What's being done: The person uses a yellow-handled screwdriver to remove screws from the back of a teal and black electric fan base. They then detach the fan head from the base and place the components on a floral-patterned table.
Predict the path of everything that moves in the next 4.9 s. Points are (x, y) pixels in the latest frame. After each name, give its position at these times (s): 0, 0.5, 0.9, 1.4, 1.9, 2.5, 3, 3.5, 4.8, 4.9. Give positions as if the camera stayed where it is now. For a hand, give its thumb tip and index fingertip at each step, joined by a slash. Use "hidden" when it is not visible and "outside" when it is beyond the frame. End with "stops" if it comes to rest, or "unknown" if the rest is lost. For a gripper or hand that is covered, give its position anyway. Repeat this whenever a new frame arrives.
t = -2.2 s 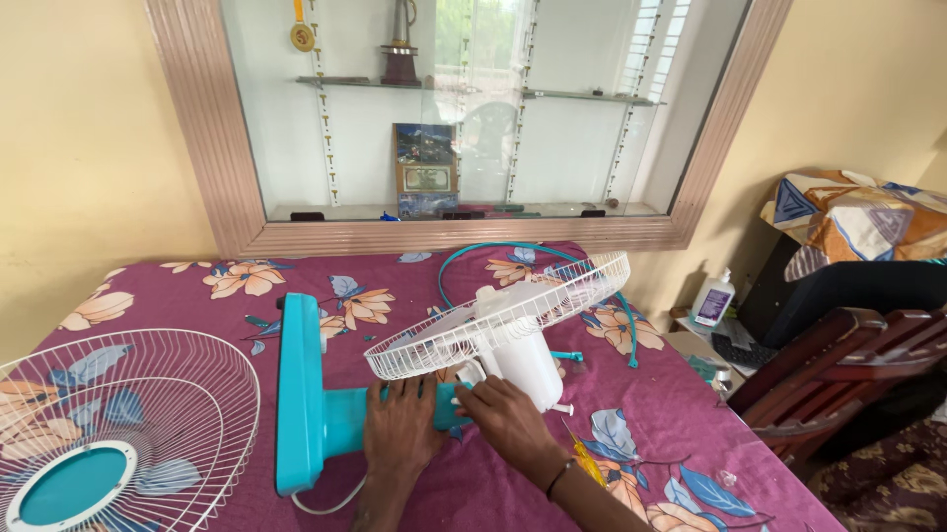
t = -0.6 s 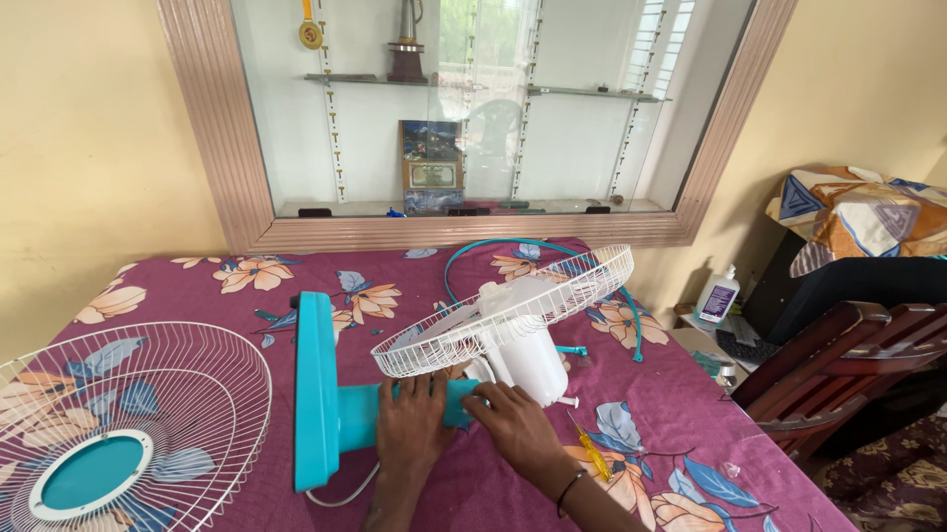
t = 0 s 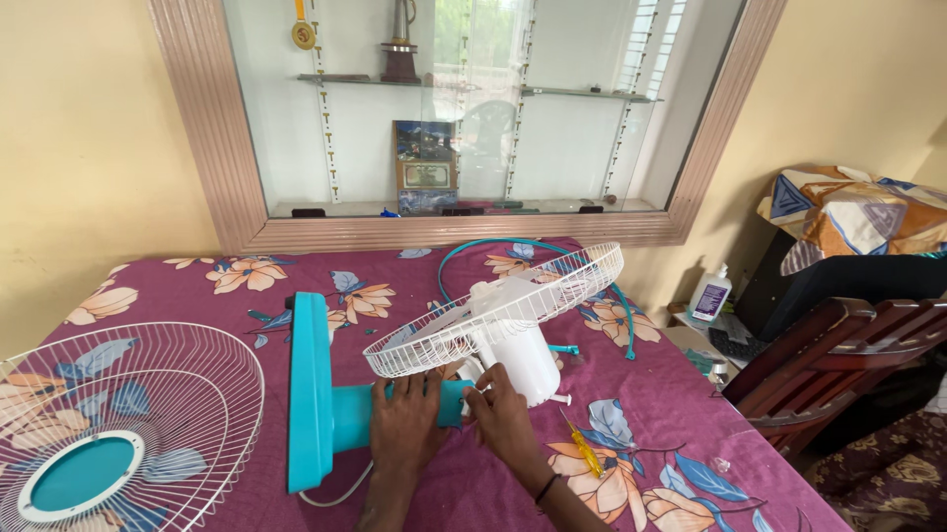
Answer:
left hand: (437, 416)/(432, 370) (449, 430)/(436, 367) (449, 431)/(441, 369) (446, 432)/(437, 370) (441, 432)/(435, 373) (447, 428)/(435, 367) (452, 429)/(435, 371) (446, 429)/(431, 370) (438, 416)/(433, 370) (439, 419)/(434, 374)
right hand: (466, 388)/(478, 386) (502, 412)/(510, 394) (586, 421)/(577, 416) (587, 423)/(579, 417) (556, 429)/(556, 415) (523, 431)/(547, 383) (531, 425)/(543, 390) (487, 425)/(468, 398) (479, 429)/(479, 395) (467, 428)/(467, 397)

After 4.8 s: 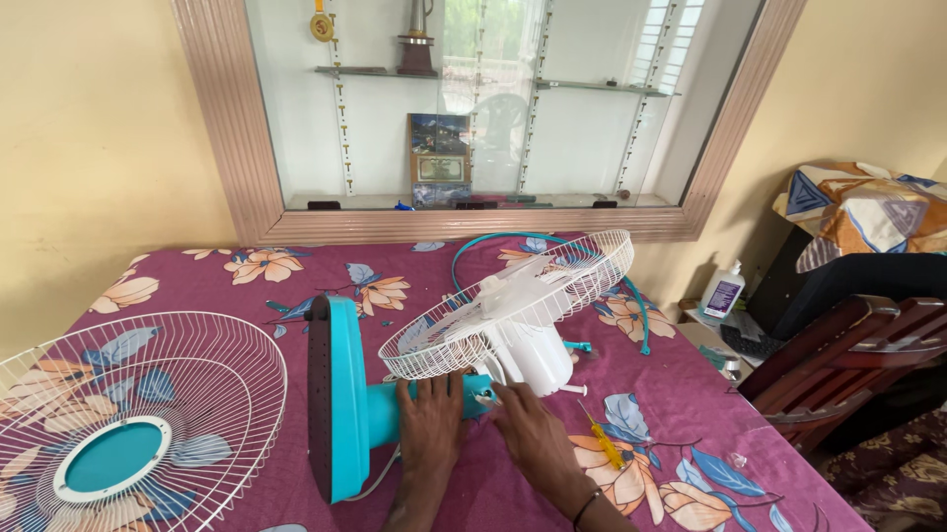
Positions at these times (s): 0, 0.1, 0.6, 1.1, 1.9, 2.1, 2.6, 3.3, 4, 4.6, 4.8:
teal and white table fan: (468, 353) (468, 353) (468, 357) (468, 360) (460, 354) (464, 346) (465, 330) (445, 327) (451, 331) stops
small white plastic pin knob: (574, 390) (574, 390) (574, 390) (574, 390) (574, 390) (574, 390) (574, 390) (574, 390) (559, 398) (555, 386) (548, 401)
left hand: (454, 410)/(450, 364) (455, 413)/(451, 368) (469, 425)/(454, 366) (467, 429)/(458, 365) (461, 429)/(455, 368) (458, 413)/(457, 358) (415, 382)/(443, 338) (406, 386)/(385, 329) (487, 380)/(448, 382) (497, 386)/(430, 375) (497, 390)/(434, 377)
right hand: (496, 424)/(496, 390) (485, 423)/(485, 391) (512, 419)/(519, 380) (555, 415)/(551, 386) (539, 418)/(573, 365) (538, 419)/(581, 369) (532, 435)/(556, 393) (520, 450)/(529, 407) (562, 409)/(559, 397) (556, 381)/(532, 382) (528, 394)/(520, 398)

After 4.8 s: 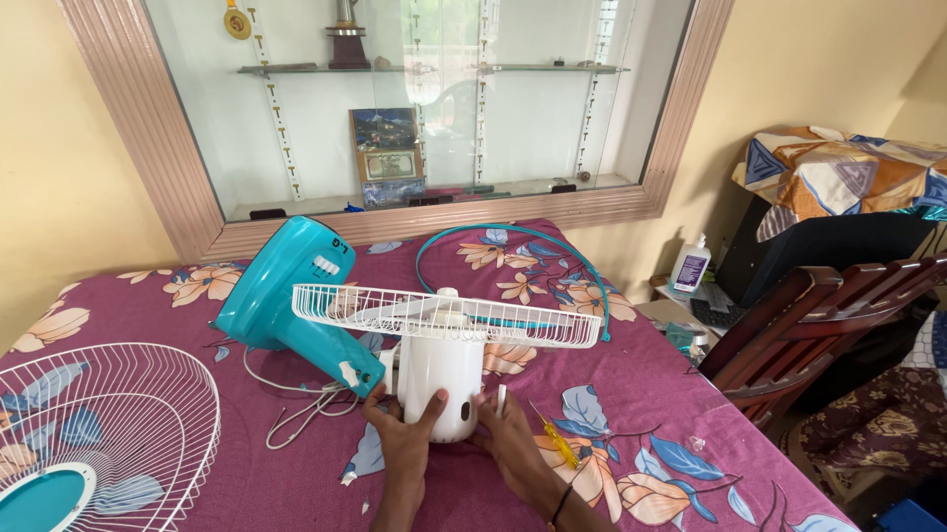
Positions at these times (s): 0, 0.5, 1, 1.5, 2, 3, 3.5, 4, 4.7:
teal and white table fan: (397, 335) (382, 348) (400, 353) (408, 355) (395, 359) (427, 349) stops
small white plastic pin knob: (500, 399) (479, 427) hidden hidden hidden hidden hidden hidden hidden
left hand: (444, 394)/(382, 385) (392, 396)/(357, 400) (377, 408)/(353, 389) (353, 386)/(379, 379) (372, 386)/(397, 386) (402, 381)/(428, 384) (392, 396)/(404, 363) (409, 366)/(416, 339) (412, 374)/(415, 345)
right hand: (478, 395)/(473, 398) (436, 452)/(453, 418) (419, 483)/(447, 429) (424, 452)/(430, 424) (422, 458)/(438, 405) (457, 453)/(470, 395) (456, 445)/(468, 406) stops

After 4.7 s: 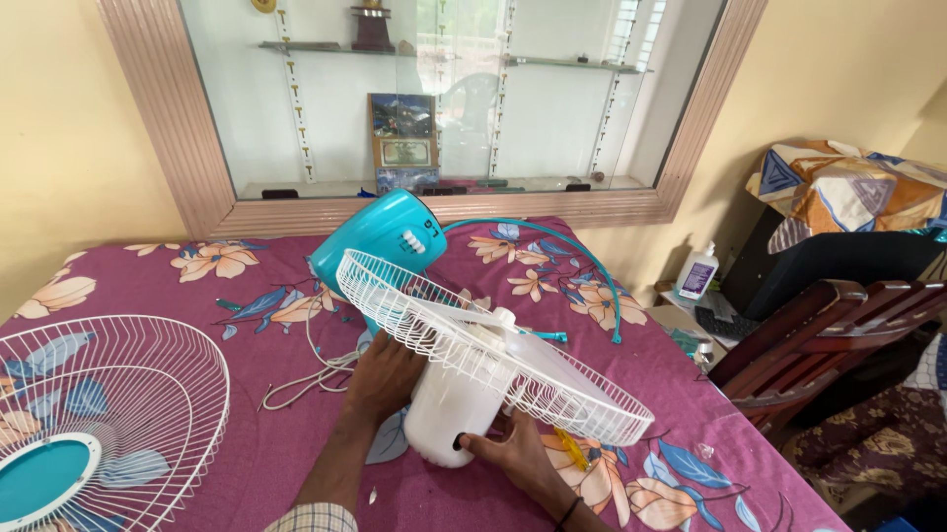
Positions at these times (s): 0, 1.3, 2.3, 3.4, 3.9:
small white plastic pin knob: hidden (529, 404) (541, 394) (552, 404) (535, 427)
left hand: (424, 364)/(428, 335) (422, 368)/(430, 335) (374, 377)/(371, 375) (395, 373)/(415, 372) (433, 357)/(455, 373)
right hand: (463, 442)/(477, 398) (471, 439)/(509, 389) (492, 435)/(532, 364) (540, 400)/(529, 408) (488, 445)/(515, 424)

